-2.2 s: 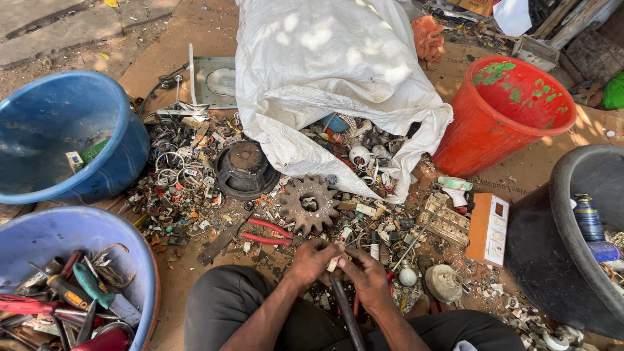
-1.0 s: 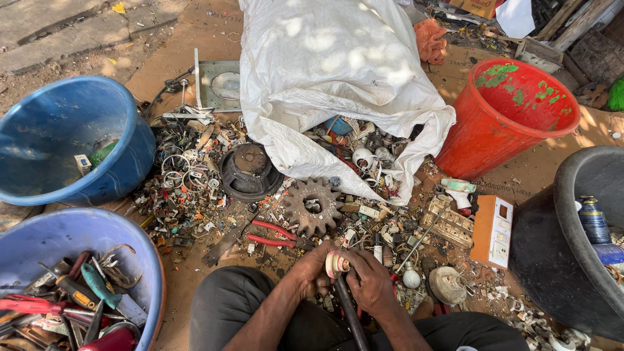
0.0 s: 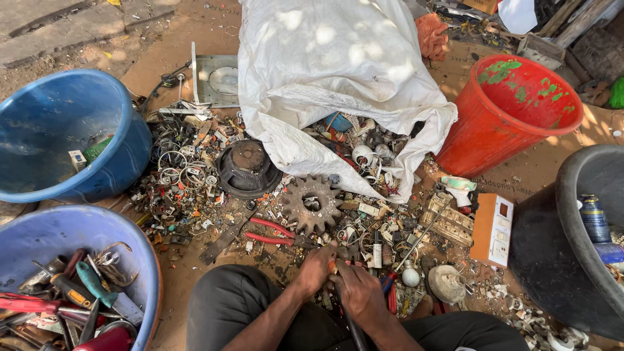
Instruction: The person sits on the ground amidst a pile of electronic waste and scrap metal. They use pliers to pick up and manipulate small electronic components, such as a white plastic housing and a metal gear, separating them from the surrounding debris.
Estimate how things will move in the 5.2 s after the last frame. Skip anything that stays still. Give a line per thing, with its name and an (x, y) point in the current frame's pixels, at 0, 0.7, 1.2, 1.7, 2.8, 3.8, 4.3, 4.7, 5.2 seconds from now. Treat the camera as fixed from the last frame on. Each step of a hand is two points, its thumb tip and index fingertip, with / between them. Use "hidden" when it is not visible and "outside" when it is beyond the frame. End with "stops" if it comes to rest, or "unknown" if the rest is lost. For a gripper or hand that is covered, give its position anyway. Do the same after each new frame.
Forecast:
round white plastic housing: (332, 265) (335, 258) (342, 262) (339, 264) (342, 254) (343, 246) (341, 249) (337, 257) (337, 269)
left hand: (331, 243)/(344, 257) (331, 239)/(337, 242) (343, 251)/(350, 254) (339, 250)/(343, 253) (341, 259)/(341, 251) (336, 255)/(335, 235) (338, 255)/(338, 236) (331, 244)/(341, 236) (331, 250)/(343, 252)
right hand: (337, 273)/(337, 260) (336, 269)/(337, 257) (340, 272)/(347, 247) (340, 279)/(345, 243) (349, 261)/(347, 249) (347, 261)/(346, 250) (354, 261)/(353, 246) (338, 266)/(342, 248) (334, 281)/(344, 267)

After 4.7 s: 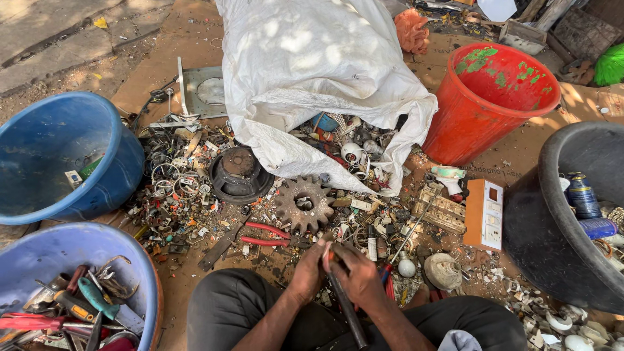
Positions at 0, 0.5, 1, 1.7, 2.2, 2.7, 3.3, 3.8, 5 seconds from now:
round white plastic housing: (328, 256) (328, 268) (339, 250) (296, 216) (293, 218) (291, 214) (292, 217) (292, 216) (316, 232)
hammer with dark handle: (346, 306) (346, 306) (346, 306) (332, 272) (304, 221) (294, 217) (308, 225) (324, 266) (333, 309)
left hand: (322, 243)/(332, 235) (322, 249)/(334, 251) (328, 251)/(331, 248) (289, 222)/(285, 220) (287, 225)/(285, 223) (287, 226)/(285, 225) (286, 224)/(285, 224) (285, 225)/(284, 224) (305, 241)/(308, 241)
right hand: (328, 264)/(331, 246) (326, 280)/(335, 265) (334, 263)/(340, 252) (329, 275)/(334, 271) (320, 232)/(324, 209) (307, 231)/(313, 208) (317, 241)/(324, 216) (324, 277)/(329, 272) (359, 240)/(339, 241)

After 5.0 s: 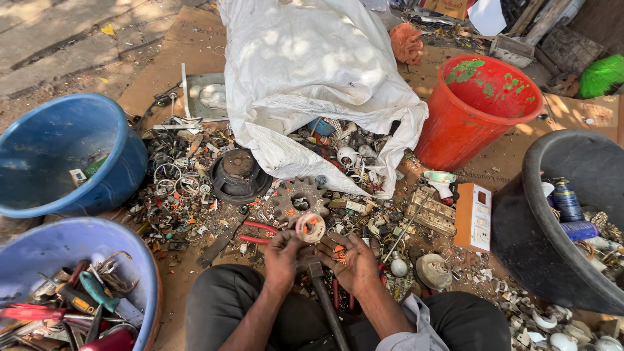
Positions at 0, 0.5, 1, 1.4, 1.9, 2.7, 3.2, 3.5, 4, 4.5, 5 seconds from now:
round white plastic housing: (310, 227) (317, 241) (317, 249) (313, 251) (319, 253) (326, 243) (307, 246) stops
bunch of small orange fragments: (339, 253) (337, 257) (336, 261) hidden hidden (330, 262) (328, 261) (331, 259) (331, 253) (337, 271) (343, 273)
small orange and metal piece: (290, 213) (290, 213) (290, 213) (290, 213) (290, 213) (290, 213) (290, 213) (287, 208) (308, 236) (320, 249) (331, 263)
left hand: (299, 235)/(303, 235) (304, 244)/(307, 237) (308, 248)/(309, 243) (305, 251)/(300, 245) (312, 254)/(314, 250) (287, 232)/(292, 234) (271, 231)/(270, 228) (291, 214)/(292, 207) (306, 228)/(312, 231) (325, 263)/(328, 258) (329, 263)/(332, 251)
right hand: (351, 235)/(332, 236) (337, 241)/(329, 238) (330, 243)/(324, 241) (320, 253)/(318, 250) (320, 256)/(320, 252) (326, 247)/(324, 250) (326, 241)/(319, 256) (331, 239)/(324, 251) (335, 237)/(324, 243) (340, 249)/(327, 255) (342, 258)/(336, 258)

